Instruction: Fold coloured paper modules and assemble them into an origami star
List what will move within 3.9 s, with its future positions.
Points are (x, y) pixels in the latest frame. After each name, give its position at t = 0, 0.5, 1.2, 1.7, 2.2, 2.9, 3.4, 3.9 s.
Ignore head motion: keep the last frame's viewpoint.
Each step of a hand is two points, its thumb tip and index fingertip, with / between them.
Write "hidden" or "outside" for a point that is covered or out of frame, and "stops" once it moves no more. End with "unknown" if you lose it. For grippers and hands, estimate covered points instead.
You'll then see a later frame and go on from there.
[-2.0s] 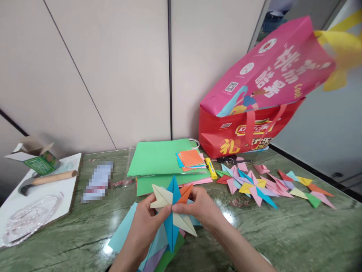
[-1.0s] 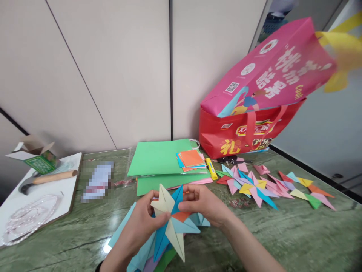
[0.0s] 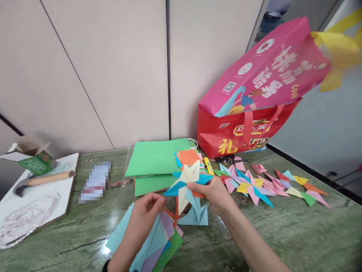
multicoloured origami star: (187, 184) (186, 181) (188, 179) (188, 180) (186, 182) (185, 184) (181, 194) (179, 201)
light blue folded paper module: (195, 217) (199, 216) (206, 247) (178, 218) (152, 192) (149, 197) (159, 213) (151, 195)
left hand: (167, 197)/(168, 204) (190, 237)/(197, 230) (186, 248)/(191, 252) (176, 219)/(176, 210) (157, 198)/(148, 170) (150, 187)/(143, 170) (163, 200)/(159, 186) (150, 186)/(143, 173)
right hand: (187, 185)/(188, 180) (187, 183)/(189, 179) (189, 179)/(192, 175) (188, 180)/(190, 174) (186, 182)/(188, 176) (184, 184)/(187, 182) (180, 195)/(179, 185) (178, 201)/(181, 196)

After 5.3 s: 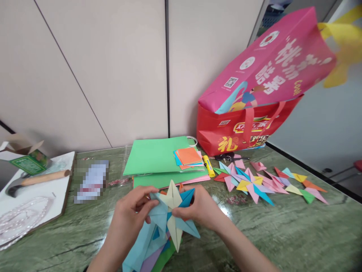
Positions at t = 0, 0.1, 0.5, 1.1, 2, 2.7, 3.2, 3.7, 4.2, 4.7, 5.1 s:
multicoloured origami star: (174, 212) (174, 211) (173, 215) (172, 216) (172, 217) (173, 216) (174, 216) (175, 217) (175, 221) (174, 224) (173, 224)
light blue folded paper module: (159, 212) (160, 212) (162, 216) (163, 216) (163, 218) (164, 219) (165, 219) (166, 221) (165, 224) stops
left hand: (158, 201)/(158, 193) (160, 202)/(160, 193) (160, 201)/(160, 192) (161, 202)/(158, 192) (163, 200)/(159, 192) (162, 202)/(161, 198) (162, 202)/(160, 200) (159, 209)/(160, 203) (160, 206)/(156, 212) (162, 206)/(160, 208) (163, 202)/(160, 208)
right hand: (175, 213)/(174, 208) (175, 214)/(176, 208) (171, 218)/(177, 210) (169, 224)/(173, 210) (171, 221)/(174, 209) (171, 219)/(177, 210) (171, 222)/(180, 212) (173, 223)/(180, 213) (174, 228)/(180, 216) (173, 231)/(183, 217) (172, 230)/(183, 217)

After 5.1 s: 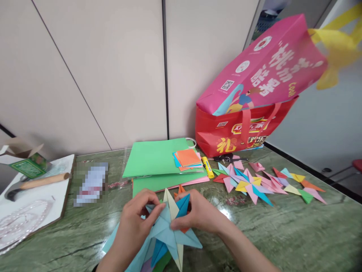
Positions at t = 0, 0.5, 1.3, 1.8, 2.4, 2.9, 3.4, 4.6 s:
multicoloured origami star: (172, 225) (172, 224) (174, 224) (174, 219) (171, 226) (171, 218) (176, 200) (172, 203)
light blue folded paper module: (163, 228) (163, 227) (165, 227) (166, 225) (162, 228) (163, 217) (168, 196) (164, 199)
left hand: (162, 203)/(159, 210) (164, 201)/(160, 208) (162, 211)/(166, 208) (164, 213)/(164, 221) (162, 212)/(160, 209) (160, 197)/(157, 197) (165, 202)/(162, 208) (166, 203)/(162, 215)
right hand: (171, 231)/(183, 219) (171, 232)/(182, 218) (174, 230)/(180, 219) (174, 224)/(175, 215) (170, 237)/(181, 222) (169, 218)/(175, 212) (173, 194)/(183, 199) (172, 193)/(184, 201)

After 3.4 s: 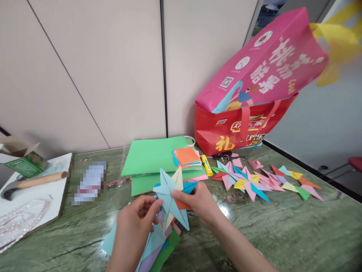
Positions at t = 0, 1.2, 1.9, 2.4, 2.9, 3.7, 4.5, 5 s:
multicoloured origami star: (174, 199) (170, 202) (168, 207) stops
light blue folded paper module: (166, 194) (163, 198) (161, 205) (162, 207) (161, 211) stops
left hand: (164, 201)/(161, 207) (165, 202)/(160, 214) (159, 197)/(158, 202) (163, 200)/(161, 206) (165, 199)/(158, 210) (165, 203)/(163, 213) stops
right hand: (171, 192)/(181, 197) (171, 192)/(182, 199) (167, 197)/(173, 204) (167, 197)/(171, 203) (166, 200)/(174, 206) (166, 201)/(174, 207) (167, 208)/(165, 208) (170, 206)/(174, 208)

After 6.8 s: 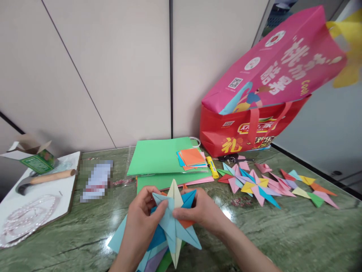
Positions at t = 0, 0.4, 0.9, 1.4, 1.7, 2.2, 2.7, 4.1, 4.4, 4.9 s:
light blue folded paper module: (167, 217) (168, 216) (169, 217) (166, 225) (166, 224) (166, 225) (166, 225) (170, 211) (169, 207) (167, 207)
left hand: (170, 199)/(162, 196) (171, 202)/(168, 196) (173, 206)/(167, 200) (167, 200)/(167, 209) (165, 199)/(169, 201) (160, 201)/(172, 199) (161, 203)/(171, 205) (171, 198)/(171, 193) (179, 206)/(178, 199) (179, 213)/(178, 203)
right hand: (172, 213)/(175, 209) (173, 214)/(176, 210) (174, 214)/(179, 213) (173, 223)/(191, 216) (173, 220)/(188, 215) (172, 224)/(186, 217) (172, 226)/(188, 217) (176, 209)/(173, 201) (175, 210)/(172, 200) (175, 214)/(173, 203)

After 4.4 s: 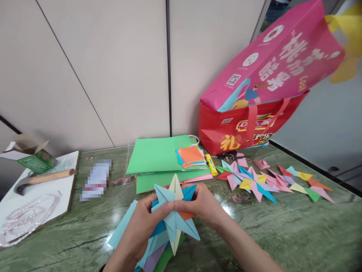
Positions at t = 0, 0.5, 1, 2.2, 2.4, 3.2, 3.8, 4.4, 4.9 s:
multicoloured origami star: (175, 209) (174, 210) (174, 210) (171, 227) (171, 226) (205, 176) (188, 192) (186, 199) (184, 201)
light blue folded paper module: (167, 205) (165, 206) (167, 205) (166, 217) (166, 215) (202, 172) (185, 189) (181, 195) (178, 198)
orange folded paper module: (184, 188) (184, 188) (184, 188) (184, 188) (184, 188) (184, 188) (171, 186) (155, 183) (159, 190)
left hand: (177, 204)/(177, 197) (177, 210)/(176, 201) (176, 207)/(177, 200) (170, 221)/(171, 217) (170, 219)/(171, 214) (162, 192)/(160, 192) (187, 211)/(188, 215) (155, 187)/(144, 180) (161, 195)/(155, 178)
right hand: (173, 208)/(170, 198) (173, 212)/(171, 201) (172, 213)/(171, 199) (172, 235)/(178, 223) (171, 233)/(176, 224) (201, 177)/(201, 175) (188, 193)/(186, 186) (185, 200)/(187, 195) (183, 202)/(183, 197)

